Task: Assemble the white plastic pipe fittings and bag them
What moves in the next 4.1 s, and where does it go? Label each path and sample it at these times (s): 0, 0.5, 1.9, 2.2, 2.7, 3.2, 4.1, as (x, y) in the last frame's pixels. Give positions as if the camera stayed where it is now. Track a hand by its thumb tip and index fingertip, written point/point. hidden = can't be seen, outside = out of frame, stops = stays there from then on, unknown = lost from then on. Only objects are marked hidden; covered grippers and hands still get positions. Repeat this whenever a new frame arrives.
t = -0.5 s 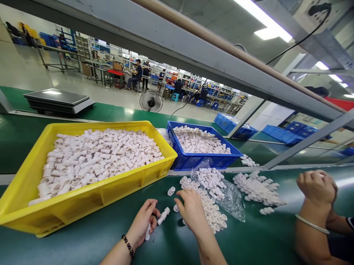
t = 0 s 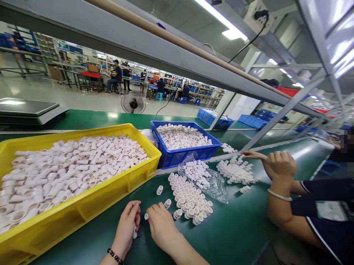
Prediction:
white plastic pipe fitting: hidden (148, 221) (143, 208) (143, 207) (142, 207) (143, 206) (146, 205)
white plastic pipe fitting: (134, 233) (138, 246) (137, 235) (136, 235) (135, 234) stops
left hand: (140, 203)/(141, 203) (148, 212)/(150, 225) (143, 203)/(149, 207) (143, 204)/(144, 208) (141, 204)/(142, 206) (141, 203)/(144, 203) (142, 204)/(142, 210)

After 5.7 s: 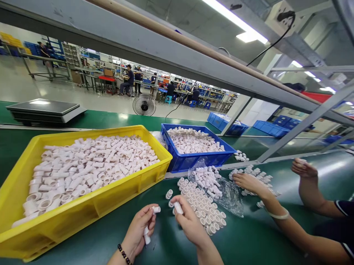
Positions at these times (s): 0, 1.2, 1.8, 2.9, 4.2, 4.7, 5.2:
white plastic pipe fitting: (156, 210) (160, 217) (177, 215) (178, 210) stops
white plastic pipe fitting: (147, 236) (148, 242) (141, 224) (156, 210) hidden hidden (153, 210)
left hand: (154, 208)/(158, 207) (158, 214)/(161, 224) (139, 204)/(147, 201) (157, 212)/(159, 208) unknown
right hand: (175, 208)/(173, 200) (164, 219)/(163, 219) (183, 216)/(180, 214) (180, 174)/(178, 176) unknown

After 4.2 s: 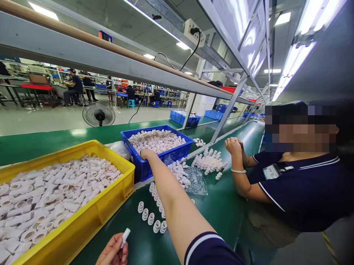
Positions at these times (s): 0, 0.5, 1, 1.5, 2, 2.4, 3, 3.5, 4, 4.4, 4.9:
white plastic pipe fitting: hidden hidden (120, 236) (120, 237) (118, 232) (118, 234) (116, 233) (122, 235) (122, 230) (145, 193) hidden
small white plastic insert: hidden hidden (149, 138) (138, 204) (129, 221) (128, 225) (133, 218) (130, 229) (130, 222) hidden hidden
small white plastic insert: hidden hidden hidden (147, 218) (143, 237) (142, 239) (145, 237) hidden hidden hidden (135, 228)

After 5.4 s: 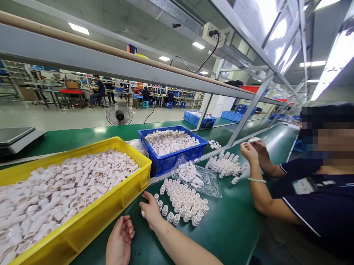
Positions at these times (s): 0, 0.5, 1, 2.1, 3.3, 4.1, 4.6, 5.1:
small white plastic insert: (143, 213) (153, 200) (155, 200) (142, 207) (142, 202) (145, 202) (143, 202) (136, 212)
white plastic pipe fitting: hidden hidden hidden hidden hidden (122, 212) (127, 217) (130, 215)
white plastic pipe fitting: hidden hidden hidden hidden hidden (121, 233) (121, 242) (124, 246)
right hand: (141, 203)/(144, 193) (150, 192)/(152, 183) (150, 190)/(152, 186) (142, 205)/(141, 202) (141, 201)/(140, 199) (145, 198)/(143, 196) (146, 198)/(143, 196) (139, 206)/(137, 207)

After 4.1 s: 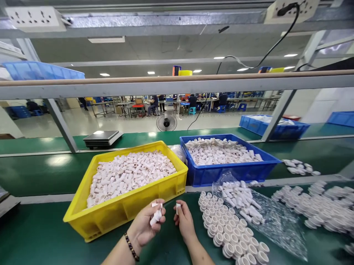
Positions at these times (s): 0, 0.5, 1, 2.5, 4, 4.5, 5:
small white plastic insert: (178, 208) (175, 207) (168, 213) hidden hidden hidden hidden
white plastic pipe fitting: (157, 205) (161, 213) (163, 213) (176, 206) hidden hidden hidden
white plastic pipe fitting: (158, 215) (161, 220) (159, 221) (161, 222) (161, 216) (161, 214) (160, 210)
white plastic pipe fitting: (153, 222) (153, 232) (155, 237) (152, 236) (157, 233) (158, 228) (155, 225)
left hand: (160, 203)/(161, 200) (159, 210)/(164, 206) (159, 207)/(164, 209) (160, 210)/(167, 211) (162, 207)/(166, 209) (161, 208)/(166, 206) (160, 205)/(161, 208)
right hand: (178, 204)/(177, 202) (178, 204)/(177, 201) (171, 209)/(170, 209) (180, 208)/(178, 202) unknown

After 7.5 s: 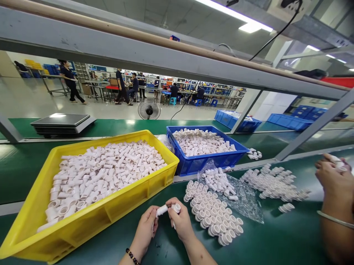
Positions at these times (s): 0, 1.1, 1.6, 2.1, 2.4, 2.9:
white plastic pipe fitting: (161, 211) (182, 209) hidden hidden hidden hidden
white plastic pipe fitting: (153, 231) (154, 228) (153, 218) (152, 208) (152, 212) (154, 208)
handful of white plastic inserts: (175, 211) (187, 211) (196, 201) (170, 221) (170, 219) (173, 217)
left hand: (158, 207)/(161, 212) (155, 208)/(159, 211) (157, 213)/(158, 208) (152, 203)/(156, 203) (150, 203)/(157, 206) (153, 204)/(155, 203)
right hand: (168, 207)/(166, 206) (190, 211)/(183, 204) (188, 198)/(191, 202) (168, 204)/(163, 206) (168, 205)/(163, 200) (170, 205)/(165, 199)

